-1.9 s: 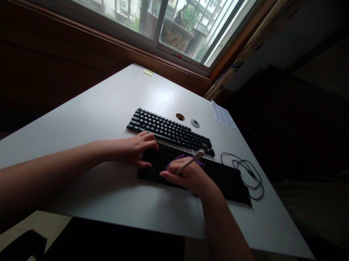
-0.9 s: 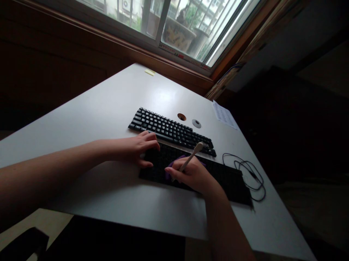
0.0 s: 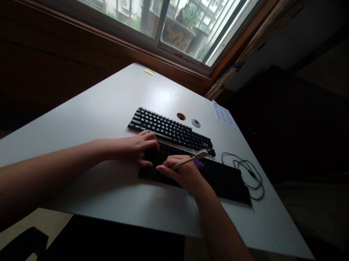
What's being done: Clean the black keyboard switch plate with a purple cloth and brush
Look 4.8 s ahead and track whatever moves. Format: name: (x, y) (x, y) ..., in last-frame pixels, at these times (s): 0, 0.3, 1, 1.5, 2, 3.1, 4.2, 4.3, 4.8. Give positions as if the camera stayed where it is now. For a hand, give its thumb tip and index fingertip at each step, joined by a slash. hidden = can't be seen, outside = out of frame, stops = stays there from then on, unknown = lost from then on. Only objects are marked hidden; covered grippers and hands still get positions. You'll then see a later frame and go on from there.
left hand: (150, 165)/(159, 152) (149, 164)/(158, 151) (150, 164)/(158, 152) (151, 165)/(159, 152) (149, 165)/(159, 153) (146, 160)/(160, 151) (149, 154)/(157, 149) stops
right hand: (157, 169)/(163, 175) (155, 169)/(160, 174) (153, 168)/(161, 174) (154, 166)/(161, 173) (154, 167)/(162, 174) (154, 162)/(164, 173) (155, 160)/(165, 171) (155, 160)/(165, 171) (152, 165)/(159, 174)

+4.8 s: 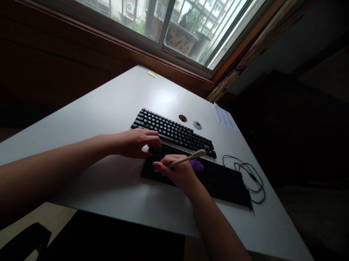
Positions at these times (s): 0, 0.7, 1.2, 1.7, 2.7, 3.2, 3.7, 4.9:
purple cloth: (196, 165) (196, 164) (196, 165) (196, 164) (197, 165) (196, 165) (169, 169) (172, 171)
white toothbrush: (185, 159) (186, 156) (184, 156) (183, 152) (184, 148) (184, 157) (188, 160) (194, 161)
right hand: (155, 164)/(161, 173) (157, 157)/(164, 168) (154, 160)/(161, 169) (155, 157)/(158, 167) (161, 152)/(167, 167) (155, 154)/(157, 161) (167, 152)/(167, 163) (170, 159)/(171, 167)

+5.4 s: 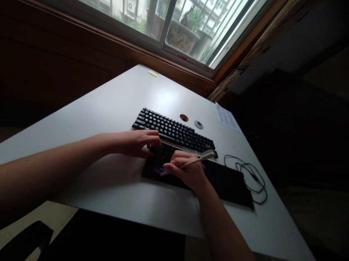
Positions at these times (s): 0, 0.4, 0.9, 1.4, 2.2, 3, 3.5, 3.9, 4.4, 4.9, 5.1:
purple cloth: (162, 170) (170, 169) (175, 169) (164, 170) (183, 164) (171, 163) (170, 163) (201, 166) stops
white toothbrush: (189, 164) (190, 162) (200, 160) (177, 172) (213, 158) (192, 163) (191, 157) (189, 155) stops
right hand: (164, 165)/(169, 173) (165, 161)/(167, 167) (180, 154)/(178, 165) (169, 172)/(167, 170) (201, 146)/(186, 153) (170, 156)/(168, 163) (167, 153)/(168, 160) (166, 150)/(171, 162) (167, 149)/(171, 161) stops

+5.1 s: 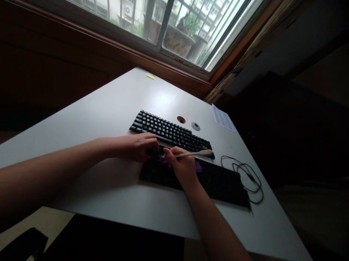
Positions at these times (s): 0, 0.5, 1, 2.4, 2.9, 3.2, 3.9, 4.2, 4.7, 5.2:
purple cloth: (198, 167) (199, 167) (198, 167) (196, 165) (195, 166) (194, 165) (196, 166) (202, 167) (188, 156) (218, 159)
white toothbrush: (187, 154) (185, 155) (186, 155) (179, 153) (174, 155) (174, 155) (181, 158) (187, 171) (199, 168) (246, 171)
right hand: (165, 150)/(168, 161) (164, 151)/(168, 164) (165, 150)/(168, 162) (161, 152)/(166, 162) (160, 153)/(163, 159) (159, 153)/(163, 158) (163, 155)/(166, 161) (169, 161)/(168, 156) (182, 156)/(182, 154) (234, 148)/(237, 150)

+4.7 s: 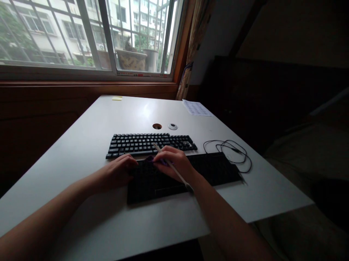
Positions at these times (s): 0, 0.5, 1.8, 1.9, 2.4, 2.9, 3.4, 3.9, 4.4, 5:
purple cloth: (162, 162) (184, 154) (215, 173) (215, 173) (216, 173) (217, 173) (215, 175) (212, 174) stops
white toothbrush: (173, 168) (208, 154) (245, 187) (244, 187) (245, 187) (255, 185) (255, 193) (246, 180) (233, 169) (226, 163)
left hand: (131, 175)/(136, 167) (130, 176)/(135, 168) (133, 175)/(138, 170) (133, 175)/(139, 170) (136, 177)/(135, 161) (140, 200)/(136, 174) (140, 200)/(137, 175) (142, 201)/(139, 177) (151, 195)/(145, 170) (151, 196)/(144, 171)
right hand: (155, 165)/(154, 163) (193, 139)/(196, 139) (229, 170)/(229, 170) (229, 170)/(229, 170) (228, 170)/(228, 170) (234, 170)/(233, 169) (241, 171)/(224, 171) (223, 171)/(223, 179) (215, 162)/(214, 171) (210, 158)/(210, 171)

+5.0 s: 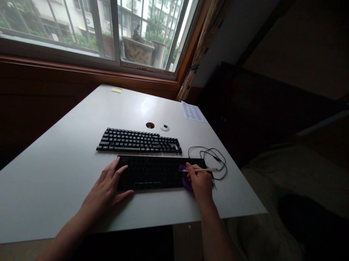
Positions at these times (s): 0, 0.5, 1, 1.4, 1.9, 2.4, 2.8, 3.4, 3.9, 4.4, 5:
purple cloth: (185, 177) (184, 180) (179, 169) (177, 169) (175, 167) (173, 168) (171, 167) (168, 167) (175, 168) (160, 167) (160, 168)
white toothbrush: (200, 170) (192, 163) (195, 168) (193, 169) (189, 167) (188, 165) (179, 167) (183, 167) (193, 168) (173, 163) (172, 162)
right hand: (187, 164)/(186, 174) (183, 158)/(182, 170) (182, 162)/(183, 174) (181, 163)/(182, 175) (177, 162)/(179, 174) (176, 161)/(177, 173) (168, 162)/(168, 171) (173, 161)/(173, 173) (182, 162)/(181, 174) (165, 159)/(166, 170) (163, 158)/(164, 169)

